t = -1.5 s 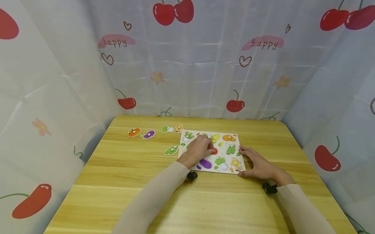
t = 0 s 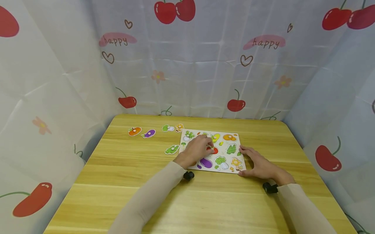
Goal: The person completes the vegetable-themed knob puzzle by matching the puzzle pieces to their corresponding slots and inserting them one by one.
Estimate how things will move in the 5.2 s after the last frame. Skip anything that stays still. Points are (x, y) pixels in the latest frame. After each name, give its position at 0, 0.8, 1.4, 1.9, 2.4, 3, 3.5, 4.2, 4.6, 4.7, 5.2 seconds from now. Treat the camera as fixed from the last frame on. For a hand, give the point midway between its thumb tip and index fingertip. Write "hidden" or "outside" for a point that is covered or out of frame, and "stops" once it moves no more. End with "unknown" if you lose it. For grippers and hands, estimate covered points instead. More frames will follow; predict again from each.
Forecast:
green pea pod puzzle piece: (172, 150) (172, 150) (172, 150) (172, 150) (174, 150) (173, 149) (173, 146) (180, 145) (185, 145) (188, 145) (203, 145)
left hand: (215, 149) (199, 145) (183, 148) (177, 150) (175, 149) (174, 149) (174, 147) (181, 145) (187, 145) (190, 145) (205, 146)

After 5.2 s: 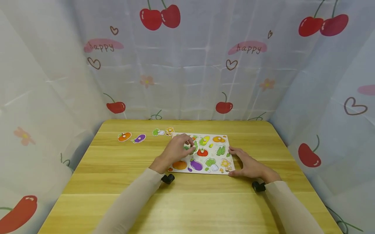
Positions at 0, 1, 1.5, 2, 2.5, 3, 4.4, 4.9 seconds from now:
green pea pod puzzle piece: (193, 148) (213, 150) (221, 151) stops
left hand: (195, 148) (216, 150) (221, 151) (223, 151) (224, 150) (223, 150) (222, 150) (216, 146)

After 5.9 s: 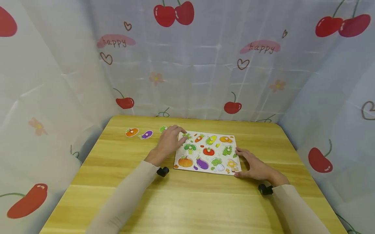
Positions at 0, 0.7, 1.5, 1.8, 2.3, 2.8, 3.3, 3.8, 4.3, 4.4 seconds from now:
orange pumpkin puzzle piece: (132, 132) (132, 132) (132, 132) (132, 132) (133, 132) (132, 132) (132, 131) (136, 129) (144, 128) (145, 127)
left hand: (188, 136) (162, 132) (139, 129) (137, 131) (135, 132) (133, 131) (133, 130) (137, 129) (144, 127) (145, 127)

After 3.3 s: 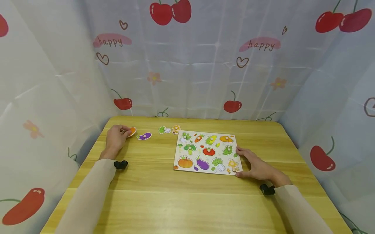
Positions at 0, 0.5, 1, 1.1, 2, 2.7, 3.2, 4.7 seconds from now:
orange pumpkin puzzle piece: (131, 132) (134, 130) (142, 129) (143, 128) (155, 135) (165, 140) (171, 145) (185, 160)
left hand: (132, 131) (136, 130) (143, 128) (144, 128) (157, 135) (166, 141) (173, 146) (187, 159)

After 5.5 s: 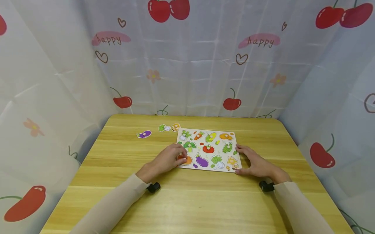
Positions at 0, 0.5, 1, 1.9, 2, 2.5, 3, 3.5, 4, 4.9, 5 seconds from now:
left hand: (188, 159) (188, 160) (188, 161) (188, 160) (188, 160) (188, 156) (178, 145) (164, 137) (154, 134) (146, 136) (146, 136)

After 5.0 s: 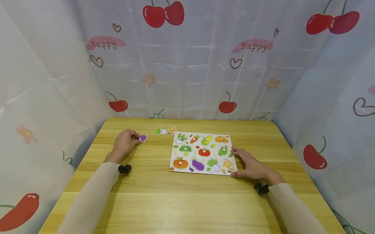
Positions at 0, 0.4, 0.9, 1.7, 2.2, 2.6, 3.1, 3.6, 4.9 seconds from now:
purple eggplant puzzle piece: (141, 138) (141, 140) (145, 139) (153, 139) (162, 141) (168, 142) (173, 144) (181, 148) (195, 161)
left hand: (142, 140) (143, 140) (146, 139) (154, 140) (163, 141) (169, 142) (174, 144) (182, 148) (197, 159)

